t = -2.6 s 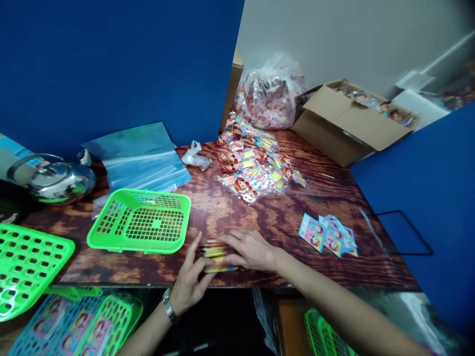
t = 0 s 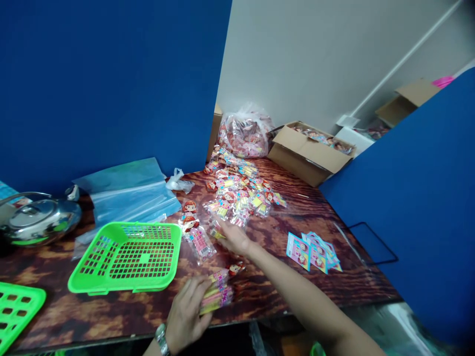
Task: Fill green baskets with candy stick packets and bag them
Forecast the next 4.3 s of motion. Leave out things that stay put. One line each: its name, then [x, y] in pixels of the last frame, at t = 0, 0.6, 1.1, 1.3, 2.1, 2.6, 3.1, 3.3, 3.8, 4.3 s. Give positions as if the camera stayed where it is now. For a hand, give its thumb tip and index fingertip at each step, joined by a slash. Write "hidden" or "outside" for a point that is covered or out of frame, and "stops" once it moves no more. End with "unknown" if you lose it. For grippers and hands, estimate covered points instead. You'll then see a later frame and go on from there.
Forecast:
handful of candy stick packets: [217, 232] [219, 235] [235, 233] [237, 232] [198, 243] [202, 260] [205, 265] [206, 264] [204, 267] hidden
left hand: [205, 306]/[212, 282] [204, 305]/[212, 282] [205, 304]/[213, 281] [204, 305]/[212, 283] [205, 308]/[214, 281] [210, 307]/[214, 283] [209, 304]/[213, 283] [208, 305]/[212, 285] [209, 302]/[213, 284] [209, 296]/[197, 262]
right hand: [219, 234]/[215, 223] [217, 240]/[216, 222] [230, 227]/[232, 221] [233, 226]/[239, 213] [198, 248]/[201, 250] [207, 268]/[188, 242] [210, 280]/[202, 254] [211, 270]/[208, 254] [206, 270]/[203, 259] [221, 324]/[197, 266]

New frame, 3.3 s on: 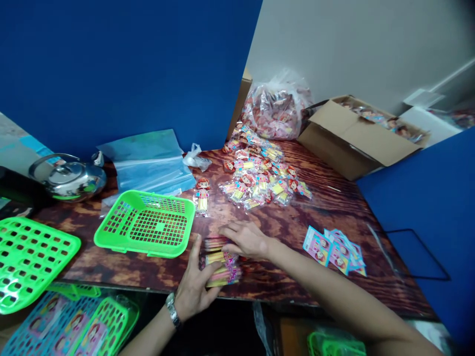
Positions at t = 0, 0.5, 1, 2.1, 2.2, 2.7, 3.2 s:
stack of candy stick packets: [223, 265] [222, 264] [218, 266] [222, 266] [227, 265] [231, 258] [231, 269]
left hand: [216, 280]/[221, 264] [217, 278]/[222, 262] [217, 272]/[208, 240] [218, 290]/[221, 260] [224, 275]/[226, 245] [216, 275]/[227, 241] [211, 286]/[228, 253]
right hand: [222, 250]/[220, 234] [217, 249]/[215, 238] [227, 299]/[208, 243] [233, 272]/[215, 242] [229, 275]/[217, 246] [223, 200]/[220, 189] [234, 212]/[223, 203]

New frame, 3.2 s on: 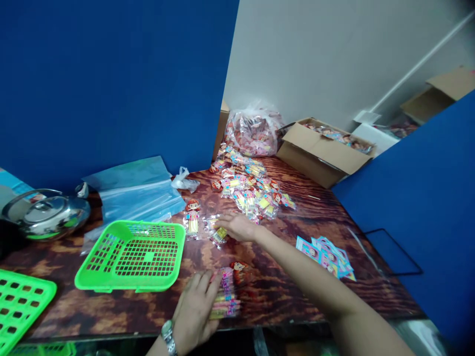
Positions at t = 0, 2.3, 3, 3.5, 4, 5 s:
stack of candy stick packets: [225, 294] [224, 294] [223, 301] [223, 301] [222, 303] [218, 298]
handful of candy stick packets: [219, 233] hidden [240, 231] [245, 231] [221, 248] hidden
left hand: [206, 318]/[221, 277] [206, 317]/[221, 274] [203, 327]/[222, 281] [205, 326]/[225, 282] [207, 325]/[221, 281] [222, 306]/[206, 258]

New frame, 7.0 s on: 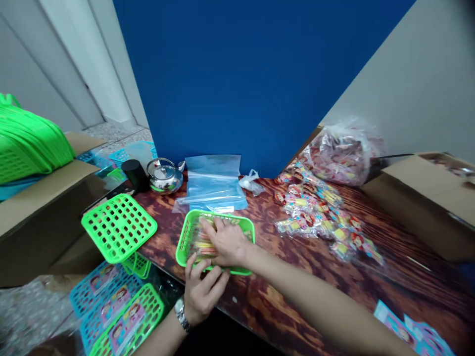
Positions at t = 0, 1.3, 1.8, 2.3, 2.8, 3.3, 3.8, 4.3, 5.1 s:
stack of candy stick packets: [212, 240] [211, 230] stops
green plastic basket: [215, 242] [205, 231] stops
stack of candy stick packets: hidden [290, 227] [271, 250] [264, 251] [324, 274] [309, 264] [277, 283] [282, 243] [268, 238]
left hand: [220, 275]/[229, 272] [219, 259]/[226, 257] [234, 277]/[245, 275] [256, 297]/[266, 286] [251, 298]/[261, 292] [251, 298]/[260, 291] [246, 290]/[255, 285] stops
right hand: [210, 257]/[201, 219] [294, 219]/[299, 207] [284, 255]/[280, 240] [269, 261]/[265, 246] [321, 273]/[314, 269] [309, 273]/[303, 258] [280, 297]/[273, 283] [281, 251]/[283, 242] [268, 233]/[263, 234]

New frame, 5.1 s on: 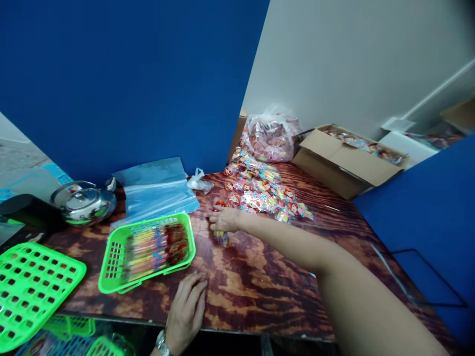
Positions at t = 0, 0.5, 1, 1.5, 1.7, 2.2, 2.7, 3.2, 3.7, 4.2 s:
stack of candy stick packets: [220, 232] [219, 255] [223, 269] [225, 279] [231, 279] stops
handful of candy stick packets: hidden [247, 217] [247, 217] [247, 217] [247, 217] [239, 229] [229, 218] [244, 224] [260, 232] [278, 245]
left hand: [199, 293]/[208, 283] [209, 283]/[201, 259] [218, 278]/[205, 250] [225, 286]/[218, 256] [225, 287]/[224, 265] stops
right hand: [219, 228]/[215, 230] [222, 260]/[212, 241] [232, 288]/[226, 257] [234, 289]/[227, 270] [242, 249]/[234, 242] [246, 229]/[236, 218] [236, 220]/[230, 216] [243, 231]/[242, 220] [253, 236]/[256, 232] [279, 255]/[280, 246]

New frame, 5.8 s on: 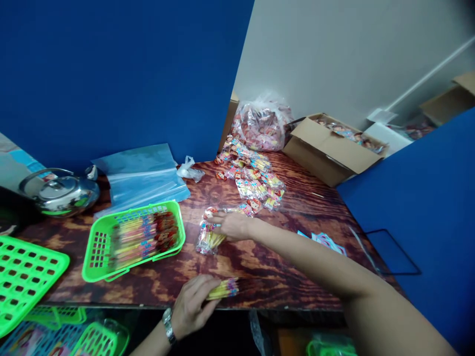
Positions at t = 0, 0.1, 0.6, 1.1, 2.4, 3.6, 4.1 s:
stack of candy stick packets: [223, 289] [223, 286] [220, 284] [221, 280] [217, 276] [222, 271] [222, 271]
handful of candy stick packets: [213, 238] [209, 238] [213, 244] [209, 250] [213, 262] hidden hidden
left hand: [215, 296]/[222, 282] [214, 295]/[221, 281] [213, 291]/[214, 270] [212, 283]/[214, 278] [210, 285]/[213, 277] [210, 283]/[218, 265] [209, 282]/[215, 267]
right hand: [224, 236]/[218, 235] [216, 236]/[209, 236] [221, 239]/[215, 240] [214, 259]/[208, 240] [221, 268]/[218, 257] [243, 231]/[245, 221] [236, 219]/[237, 208]

